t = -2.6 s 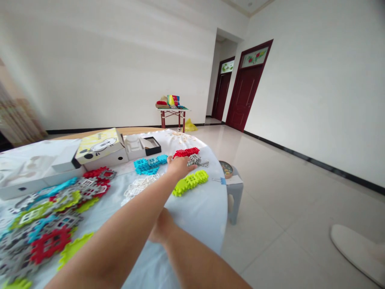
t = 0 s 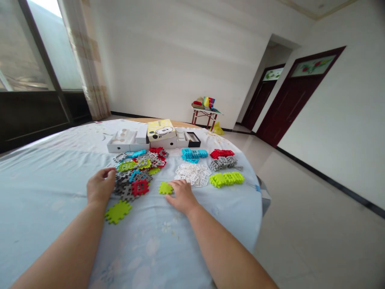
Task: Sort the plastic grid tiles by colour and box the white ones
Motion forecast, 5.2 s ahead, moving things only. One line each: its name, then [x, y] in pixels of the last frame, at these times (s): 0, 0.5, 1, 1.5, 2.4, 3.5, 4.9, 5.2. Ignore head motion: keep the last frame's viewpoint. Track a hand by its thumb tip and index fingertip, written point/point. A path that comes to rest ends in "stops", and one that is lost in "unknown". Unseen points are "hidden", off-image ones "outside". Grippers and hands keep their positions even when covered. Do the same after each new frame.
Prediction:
solid lime green tile: [165, 189] [166, 188] [217, 167] [237, 173] hidden hidden hidden hidden
solid lime green tile: [118, 212] [118, 212] [118, 212] [118, 212] [120, 211] [225, 171] hidden hidden
right hand: [166, 197]/[167, 184] [166, 197]/[168, 184] [216, 170]/[221, 164] [233, 170]/[239, 168] [112, 226]/[127, 206] [226, 173]/[229, 168] [167, 187]/[173, 175] [159, 194]/[162, 181]

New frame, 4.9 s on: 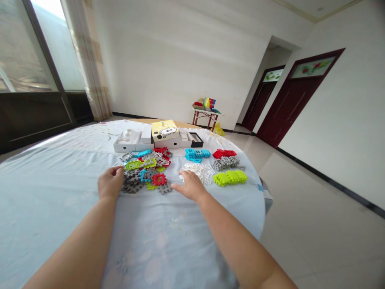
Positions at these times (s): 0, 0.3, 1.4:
grey grid tile: [164, 189] [167, 186] [218, 161]
right hand: [174, 185]/[179, 173] [166, 192]/[168, 179] [216, 161]/[218, 156]

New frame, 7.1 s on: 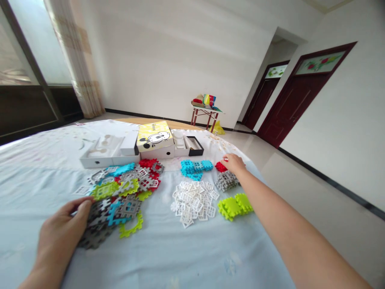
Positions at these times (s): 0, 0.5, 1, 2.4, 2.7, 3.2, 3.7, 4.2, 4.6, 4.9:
grey grid tile: hidden hidden hidden [151, 200] [151, 200] [157, 192] [178, 187] [229, 169] [237, 172] hidden
left hand: [91, 203]/[93, 201] [89, 203]/[94, 199] [91, 202]/[99, 197] [103, 197]/[113, 203] [78, 198]/[94, 199] [79, 199]/[94, 199] [84, 199]/[96, 200] stops
right hand: [222, 161]/[223, 159] [162, 189]/[160, 182] [129, 191]/[140, 177] [127, 263]/[123, 237] [155, 219]/[150, 213] [156, 197]/[159, 190] [182, 190]/[182, 182] [232, 168]/[230, 163] [241, 168]/[239, 167] [230, 167]/[227, 163]

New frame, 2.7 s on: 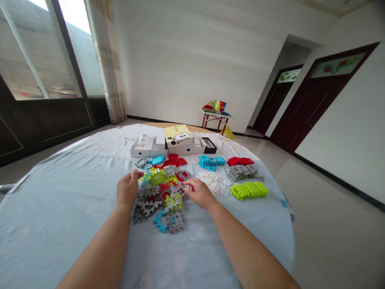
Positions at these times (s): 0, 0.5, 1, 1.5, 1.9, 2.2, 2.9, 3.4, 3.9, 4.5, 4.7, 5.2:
grey grid tile: [183, 175] [183, 175] [200, 171] [239, 162] [246, 166] hidden hidden hidden hidden hidden hidden hidden
grey grid tile: hidden [181, 189] [181, 189] [181, 189] [181, 189] [181, 189] [183, 192] [208, 171] [239, 166] [240, 169] hidden hidden
right hand: [185, 189]/[181, 185] [183, 178]/[184, 175] [202, 173]/[202, 168] [241, 161]/[239, 157] [249, 163]/[247, 162] [240, 160]/[237, 158] [186, 198]/[180, 189] [211, 176]/[209, 166] [241, 162]/[241, 158] [242, 170]/[239, 165] [231, 170]/[228, 165] [188, 195]/[185, 189]

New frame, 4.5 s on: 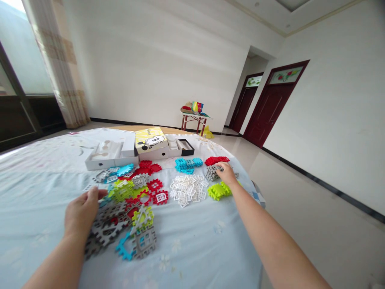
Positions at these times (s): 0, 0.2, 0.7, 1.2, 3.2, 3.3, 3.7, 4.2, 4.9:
red window frame tile: [161, 197] [161, 197] [161, 198] [157, 203] [211, 160] [209, 161] hidden hidden hidden
white grid tile: [161, 197] [161, 197] [162, 198] hidden [159, 204] [159, 204] [159, 204] [171, 194] hidden
right hand: [218, 170]/[215, 166] [208, 171]/[204, 167] [162, 206]/[159, 201] [164, 195]/[159, 196] [213, 154]/[216, 153] [210, 154]/[211, 153] [165, 196]/[163, 190] [168, 199]/[164, 190] [133, 241]/[137, 214]

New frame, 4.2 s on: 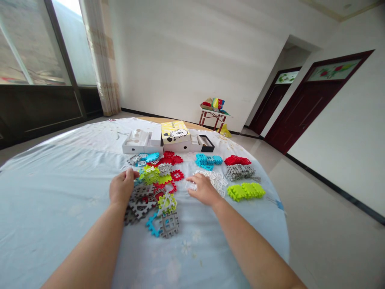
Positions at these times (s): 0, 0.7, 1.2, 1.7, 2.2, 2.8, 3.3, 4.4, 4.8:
grey triangular tile: [167, 202] [165, 204] [172, 195] [214, 172] [258, 176] hidden hidden hidden hidden
solid lime green tile: [167, 204] [167, 204] [167, 204] [167, 204] [167, 204] [167, 204] [174, 198] [179, 187] [215, 176]
right hand: [190, 189]/[187, 181] [161, 219]/[164, 197] [172, 206]/[171, 187] [212, 176]/[215, 166] [257, 175]/[263, 172] [253, 168]/[254, 165] [173, 202]/[176, 190] [178, 196]/[179, 184] [212, 184]/[216, 173]

